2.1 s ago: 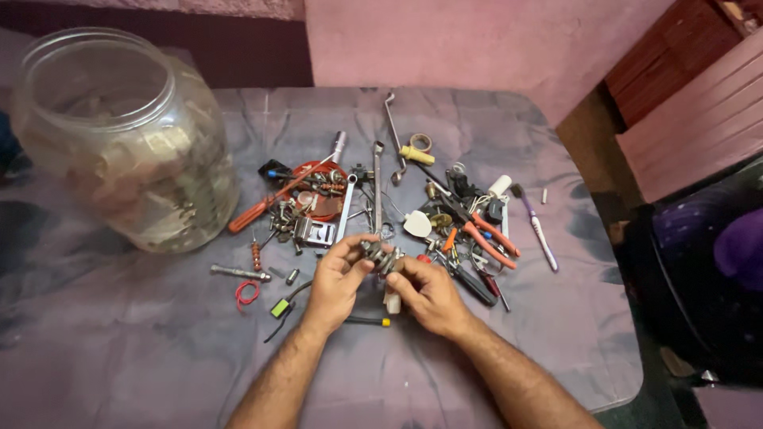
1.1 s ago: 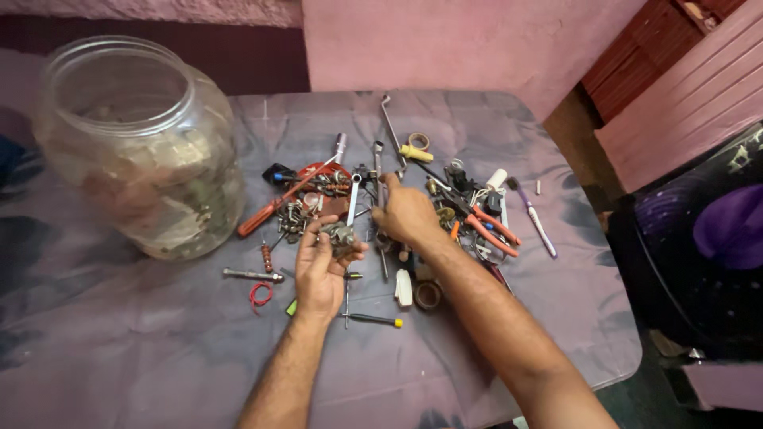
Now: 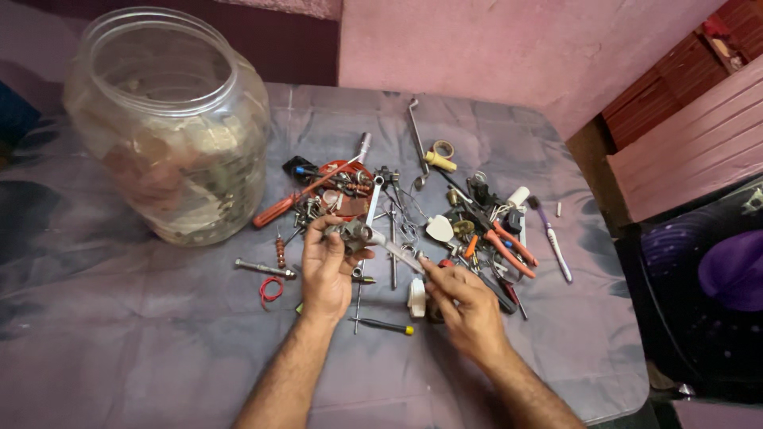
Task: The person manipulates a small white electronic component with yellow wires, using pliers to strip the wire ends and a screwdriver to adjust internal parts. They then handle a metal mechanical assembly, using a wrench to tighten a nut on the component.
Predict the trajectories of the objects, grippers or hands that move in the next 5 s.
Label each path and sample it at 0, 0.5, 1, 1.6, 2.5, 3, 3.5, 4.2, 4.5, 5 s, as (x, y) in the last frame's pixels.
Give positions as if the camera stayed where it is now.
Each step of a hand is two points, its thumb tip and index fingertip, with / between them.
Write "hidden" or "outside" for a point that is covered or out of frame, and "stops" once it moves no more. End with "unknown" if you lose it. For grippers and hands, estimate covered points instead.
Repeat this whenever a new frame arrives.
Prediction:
metal mechanical assembly: (354, 235) (349, 256) (342, 252) (344, 251) (331, 241) (325, 238) (313, 235) (329, 235) stops
long steel wrench: (405, 256) (393, 279) (467, 243) (382, 292) (412, 238) (398, 262) (395, 221) (199, 13) hidden hidden
left hand: (334, 234)/(338, 220) (331, 228)/(355, 237) (321, 226)/(344, 235) (322, 228)/(346, 234) (299, 227)/(334, 229) (353, 235)/(328, 222) (337, 228)/(320, 221) (352, 225)/(338, 222) (355, 227)/(340, 222) (361, 231)/(340, 222)
right hand: (430, 289)/(424, 261) (435, 294)/(425, 272) (469, 272)/(473, 256) (403, 313)/(401, 300) (433, 256)/(428, 244) (428, 266)/(444, 249) (468, 188)/(469, 172) outside (151, 74)/(160, 58) (380, 56)/(384, 43)

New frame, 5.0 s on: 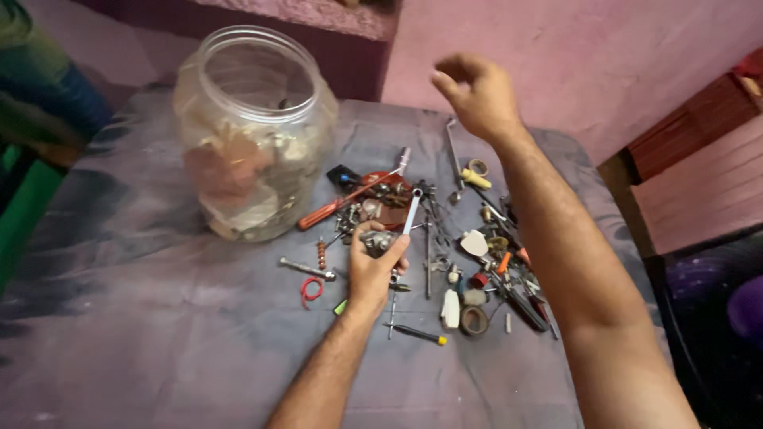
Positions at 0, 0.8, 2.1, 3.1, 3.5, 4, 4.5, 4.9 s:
metal mechanical assembly: (377, 243) (401, 237) (388, 251) (388, 263) (401, 271) (382, 259) stops
offset ring wrench: (454, 158) (467, 146) (415, 316) (418, 313) (464, 292) (437, 302) (458, 292) (420, 317)
left hand: (404, 240)/(384, 230) (383, 229)/(395, 216) (363, 232)/(386, 233) (368, 232)/(389, 248) (395, 239)/(409, 263) (367, 234)/(385, 250) (362, 229)/(381, 242) (363, 228)/(381, 242)
right hand: (437, 79)/(441, 68) (466, 157)/(463, 157) (419, 317)/(395, 319) (423, 324)/(424, 349) (477, 299)/(479, 311) (437, 313)/(421, 317) (458, 305)/(455, 272) (425, 324)/(413, 329)

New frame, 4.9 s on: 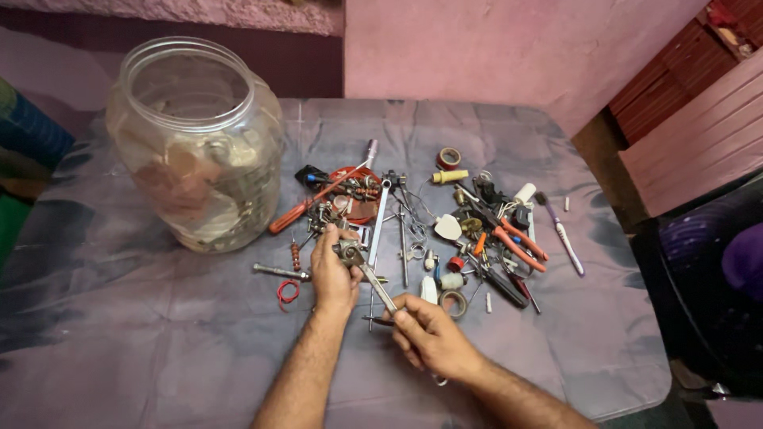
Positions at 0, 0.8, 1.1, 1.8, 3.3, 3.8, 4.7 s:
metal mechanical assembly: (347, 251) (345, 253) (364, 267) (316, 244) (340, 240) (391, 242) (393, 245)
offset ring wrench: (392, 309) (369, 321) (430, 262) (379, 283) (408, 262) (438, 218) (448, 222)
left hand: (327, 227)/(347, 239) (324, 227)/(342, 242) (363, 237)/(372, 259) (288, 225)/(313, 236) (318, 232)/(339, 222) (392, 255)/(376, 220) (380, 247)/(375, 238)
right hand: (398, 315)/(388, 321) (372, 325)/(365, 343) (436, 263)/(443, 270) (407, 316)/(392, 295) (414, 275)/(429, 280) (409, 245)/(406, 236) (414, 249)/(412, 245)

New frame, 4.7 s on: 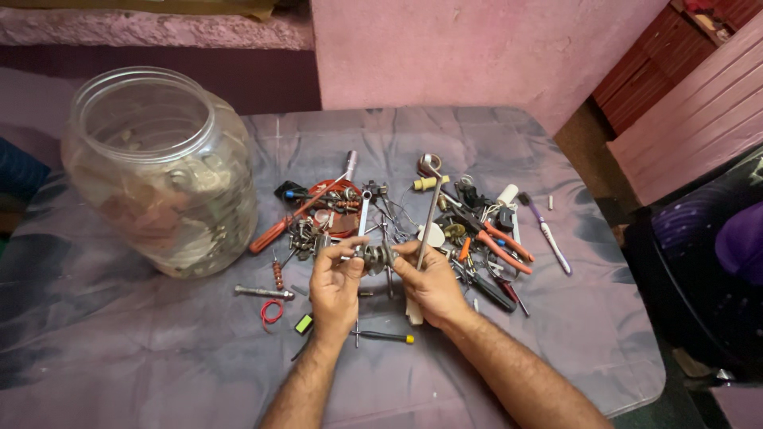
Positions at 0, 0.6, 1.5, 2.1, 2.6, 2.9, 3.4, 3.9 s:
metal mechanical assembly: (373, 256) (375, 255) (357, 247) (363, 249) (380, 259) (378, 265) stops
left hand: (358, 259)/(353, 250) (359, 257)/(360, 245) (348, 250)/(347, 225) (360, 259)/(354, 230) (371, 265)/(369, 236) (389, 282)/(375, 242) stops
right hand: (395, 259)/(393, 254) (398, 253)/(395, 250) (438, 236)/(430, 219) (431, 246)/(423, 224) (400, 261)/(396, 250) (402, 268)/(397, 255) stops

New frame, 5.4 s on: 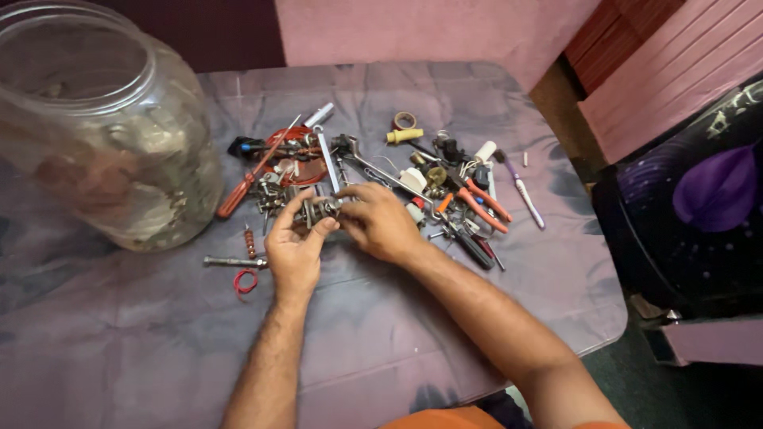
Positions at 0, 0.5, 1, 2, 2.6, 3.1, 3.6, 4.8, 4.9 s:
metal mechanical assembly: (320, 211) (367, 237) (347, 260) (345, 259) (341, 263) (340, 260) (341, 262) (324, 260) (322, 259)
left hand: (331, 219)/(312, 191) (374, 250)/(365, 216) (355, 271)/(343, 242) (355, 273)/(342, 248) (350, 274)/(336, 248) (349, 273)/(331, 243) (352, 271)/(334, 245) (336, 269)/(317, 245) (334, 267)/(314, 245)
right hand: (342, 226)/(338, 212) (384, 238)/(380, 229) (372, 258)/(368, 251) (371, 256)/(367, 247) (370, 263)/(363, 245) (365, 262)/(361, 244) (367, 262)/(365, 250) (367, 318)/(360, 309) (371, 262)/(370, 249)

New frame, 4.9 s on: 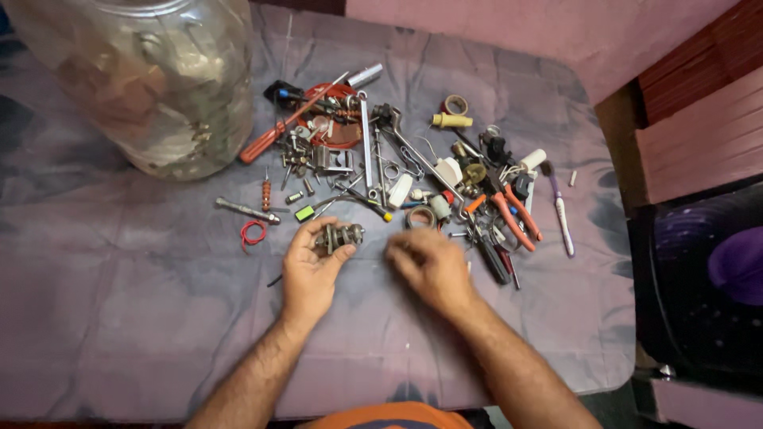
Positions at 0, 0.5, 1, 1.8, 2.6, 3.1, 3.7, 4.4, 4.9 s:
metal mechanical assembly: (340, 236) (353, 244) (363, 256) (363, 253) (352, 249) (358, 252) (363, 257) (349, 248) (348, 249)
small metal nut: (373, 291) (392, 239) stops
metal washer: hidden hidden hidden (381, 254) (404, 254) stops
left hand: (351, 247)/(335, 219) (361, 256)/(350, 225) (371, 272)/(346, 234) (367, 267)/(350, 241) (359, 260)/(339, 238) (365, 265)/(347, 235) (368, 269)/(356, 238) (360, 260)/(344, 233) (361, 262)/(343, 233)
right hand: (391, 252)/(393, 239) (408, 245)/(407, 228) (386, 261)/(387, 248) (385, 265)/(384, 243) (413, 251)/(416, 244) (398, 259)/(398, 241) (376, 281)/(382, 247) (377, 270)/(391, 243) (391, 275)/(382, 245)

